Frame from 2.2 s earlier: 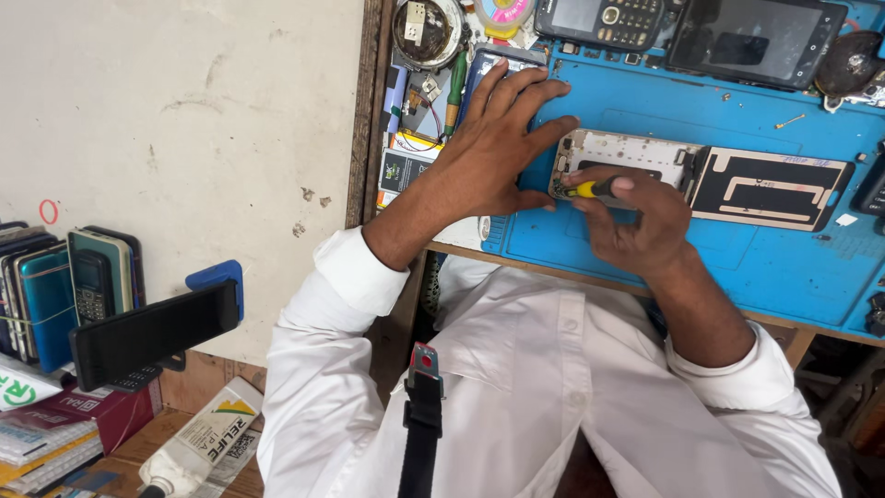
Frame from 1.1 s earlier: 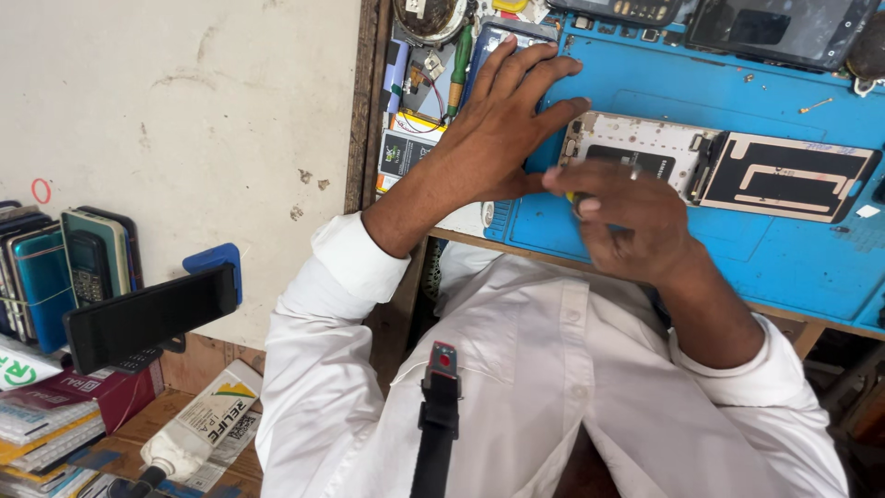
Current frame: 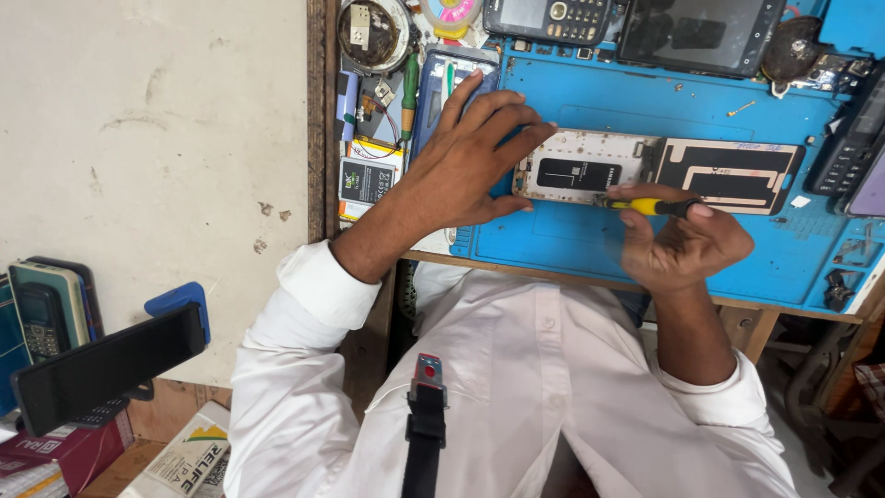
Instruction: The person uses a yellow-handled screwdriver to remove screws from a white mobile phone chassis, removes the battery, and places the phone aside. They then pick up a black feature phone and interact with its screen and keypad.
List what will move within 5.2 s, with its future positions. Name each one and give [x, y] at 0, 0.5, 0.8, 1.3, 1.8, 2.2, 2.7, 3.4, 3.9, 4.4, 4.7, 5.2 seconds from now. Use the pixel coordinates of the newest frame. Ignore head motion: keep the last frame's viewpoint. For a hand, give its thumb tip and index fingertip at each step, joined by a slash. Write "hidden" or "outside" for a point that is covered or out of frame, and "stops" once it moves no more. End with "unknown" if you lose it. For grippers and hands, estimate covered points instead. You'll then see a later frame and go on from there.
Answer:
yellow-handled screwdriver: [647, 206] [629, 210] [602, 213] [631, 219] [608, 214] [624, 216] [704, 230] [690, 242] [684, 244] [670, 239] [666, 246] [662, 232]
white phone chassis: [584, 167] [585, 167] [583, 165] [586, 167] [581, 164] [577, 165] [584, 162] [614, 144] [622, 135] [629, 132] stops
phone display panel with copper-patterned back: [727, 176] [727, 176] [727, 176] [727, 176] [727, 176] [727, 176] [733, 171] [757, 155] [768, 149] [780, 144] [787, 146] [792, 135]
black Samsung battery: [579, 174] [579, 174] [579, 174] [579, 174] [579, 174] [579, 174] [583, 168] [615, 146] [627, 135] hidden hidden hidden
left hand: [522, 214]/[550, 133] [525, 209]/[555, 135] [524, 208]/[555, 133] [524, 209]/[552, 132] [538, 211]/[556, 123] [539, 207]/[550, 120] [551, 213]/[552, 132] [563, 165]/[566, 139] [574, 146]/[574, 122] [582, 137]/[579, 126] [581, 131]/[582, 118] [582, 131]/[583, 117]
right hand: [616, 210]/[688, 206] [598, 215]/[667, 212] [579, 217]/[633, 215] [602, 223]/[669, 220] [581, 226]/[641, 219] [592, 216]/[668, 214] [674, 232]/[772, 243] [663, 238]/[756, 255] [652, 242]/[742, 254] [640, 240]/[732, 239] [637, 240]/[730, 243] [633, 230]/[714, 231]

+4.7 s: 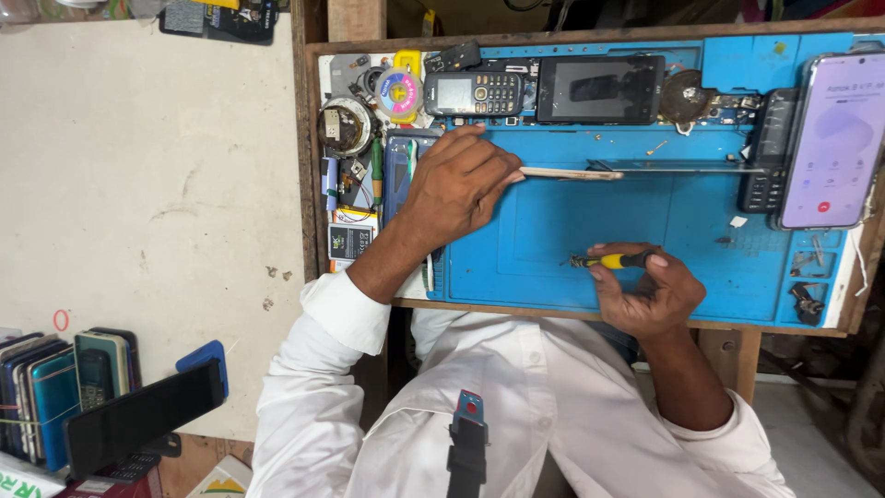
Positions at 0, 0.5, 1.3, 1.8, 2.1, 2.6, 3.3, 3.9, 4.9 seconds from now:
yellow-handled screwdriver: [611, 261] [607, 251] [561, 239] [553, 242] [573, 261] [553, 274] [570, 295] [733, 256] [733, 222]
white phone chassis: [557, 173] [559, 170] [567, 167] [567, 155] [553, 165] [546, 175] [550, 175] [553, 182] [554, 185]
phone display panel with copper-patterned back: [678, 167] [679, 159] [689, 158] [724, 131] [689, 118] [671, 122] [670, 125] [668, 128] [661, 126]
black Samsung battery: hidden hidden [530, 209] [540, 213] [553, 236] [546, 278] [558, 262] [739, 210] [642, 184]
left hand: [520, 175]/[518, 165] [521, 175]/[520, 164] [530, 171]/[523, 163] [528, 159]/[525, 149] [517, 158]/[519, 152] [511, 174]/[524, 155] [516, 179]/[531, 150] [525, 186]/[544, 156] [531, 208]/[546, 167]
right hand: [592, 261]/[656, 251] [588, 253]/[643, 243] [541, 249]/[542, 205] [561, 249]/[546, 205] [588, 246]/[573, 223] [562, 280]/[549, 256] [538, 304]/[561, 247] [796, 222]/[755, 178] [708, 191]/[739, 174]

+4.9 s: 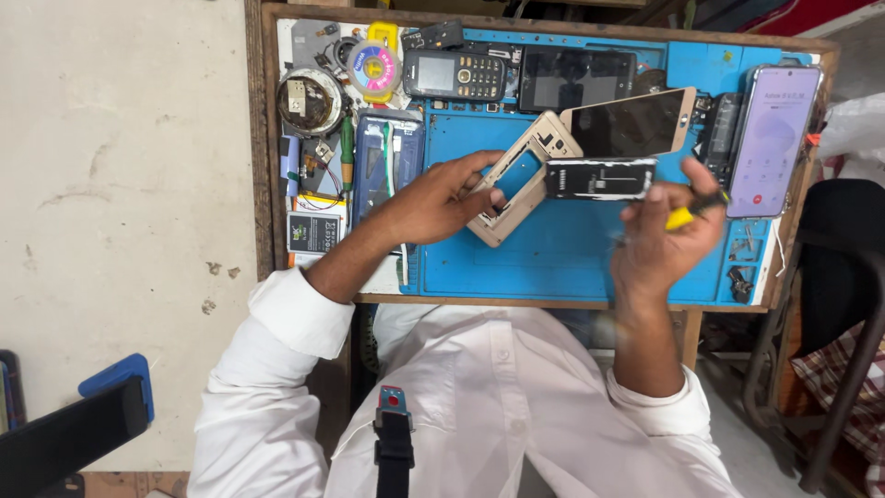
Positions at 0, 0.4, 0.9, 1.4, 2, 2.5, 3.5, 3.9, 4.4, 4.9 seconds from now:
yellow-handled screwdriver: [679, 217] [596, 276] [524, 304] [509, 266] [525, 233] [572, 220] [679, 155] [650, 164] [618, 169] [618, 162]
white phone chassis: [521, 178] [521, 179] [523, 179] [531, 178] [527, 179] [524, 186] [550, 186] [537, 167] [528, 176] [521, 178]
phone display panel with copper-patterned back: [629, 125] [625, 122] [626, 127] [639, 133] [632, 134] [640, 144] [638, 134] [645, 129] [635, 133] [625, 144]
black Samsung battery: [600, 180] [561, 181] [518, 197] [525, 187] [521, 184] [518, 188] [546, 187] [541, 174] [525, 182] [513, 186]
left hand: [499, 200]/[513, 159] [501, 208]/[507, 149] [499, 187]/[512, 150] [500, 184]/[518, 155] [495, 222]/[517, 162] [491, 217]/[509, 168] [475, 206]/[520, 184] [494, 201]/[520, 177] [471, 209]/[508, 177] [471, 219]/[491, 178]
right hand: [659, 188]/[684, 174] [578, 218]/[585, 222] [508, 249]/[520, 257] [505, 248]/[509, 239] [503, 235]/[517, 217] [546, 217]/[560, 201] [667, 166]/[677, 143] [649, 172]/[661, 162] [621, 177]/[636, 161] [606, 201]/[618, 145]

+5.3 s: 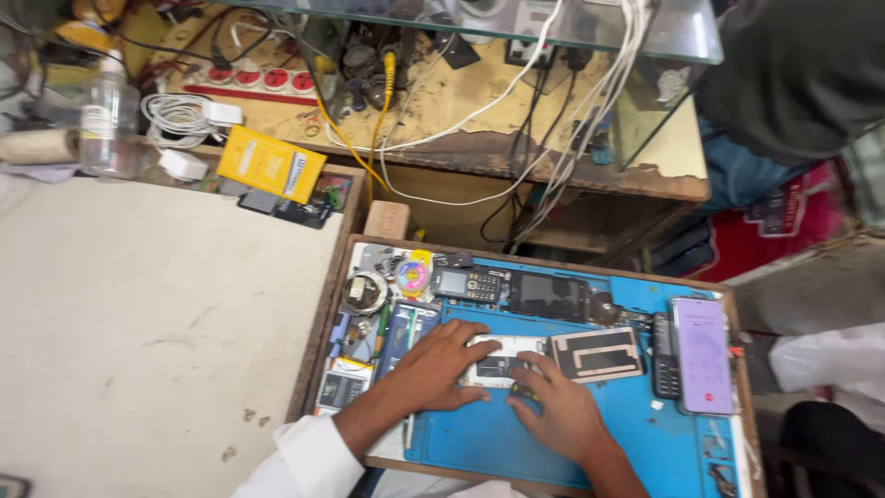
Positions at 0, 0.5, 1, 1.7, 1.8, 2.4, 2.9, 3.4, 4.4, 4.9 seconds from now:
white phone chassis: [505, 361] [509, 363] [508, 359] [508, 360] [510, 361] [503, 352] [507, 355] [505, 354] [512, 367] [516, 343]
black Samsung battery: [499, 367] [501, 368] [504, 365] [505, 365] [506, 367] [499, 358] [503, 360] [502, 359] [511, 373] [513, 350]
left hand: [485, 395]/[493, 348] [492, 376]/[485, 334] [492, 355]/[489, 333] [489, 356]/[488, 332] [492, 354]/[490, 328] [484, 354]/[485, 321] [478, 330]/[482, 329] [479, 332]/[479, 332] [481, 342]/[487, 338] [491, 370]/[491, 316]
right hand: [514, 403]/[515, 373] [509, 407]/[509, 382] [513, 403]/[514, 377] [511, 400]/[514, 377] [513, 399]/[517, 376] [517, 398]/[515, 368] [519, 399]/[518, 371] [515, 396]/[517, 370] [523, 404]/[524, 382] [518, 416]/[518, 397]

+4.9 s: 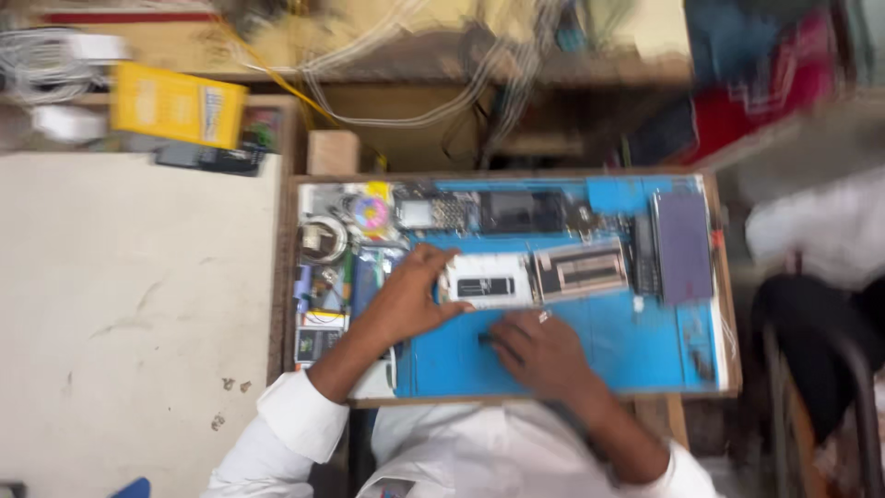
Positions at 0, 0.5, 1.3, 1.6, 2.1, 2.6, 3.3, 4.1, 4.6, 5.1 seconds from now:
yellow-handled screwdriver: [489, 339] [536, 333] stops
white phone chassis: [487, 279] [501, 287] [502, 288] [501, 289] [499, 288] [501, 289] [501, 294] [496, 287] stops
black Samsung battery: [485, 286] [499, 291] stops
left hand: [465, 311]/[457, 255] [477, 321]/[476, 256] [480, 323]/[477, 255] [480, 325]/[475, 257] [478, 326]/[472, 257] [478, 327]/[474, 259] [480, 328]/[477, 262] [529, 356]/[546, 281] outside [531, 333]/[554, 300]
right hand: [499, 350]/[496, 332] [651, 330]/[665, 320] [739, 312]/[736, 299] [720, 321]/[711, 309] [714, 308]/[753, 279] [698, 322]/[743, 267] [693, 325]/[727, 268] [708, 307]/[753, 248] [687, 285]/[721, 242] [718, 263]/[737, 240]

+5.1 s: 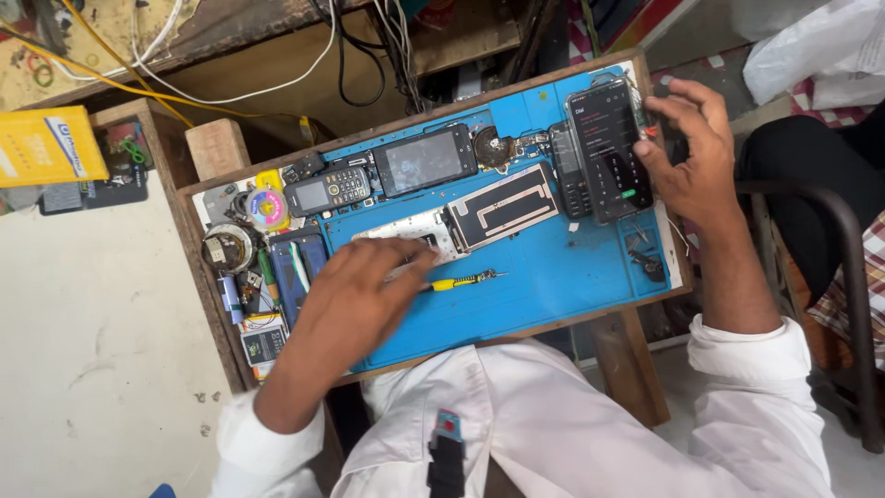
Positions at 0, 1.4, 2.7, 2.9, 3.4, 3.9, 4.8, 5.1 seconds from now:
black Samsung battery: [420, 243] [409, 254] stops
left hand: [422, 299]/[433, 260] [400, 289]/[391, 221] [398, 295]/[397, 220] stops
right hand: [634, 143]/[653, 106] [662, 192]/[633, 134] [692, 181]/[642, 120] [694, 181]/[643, 121] [692, 180]/[642, 123] [679, 179]/[636, 127] [688, 177]/[647, 122] [682, 181]/[643, 126]

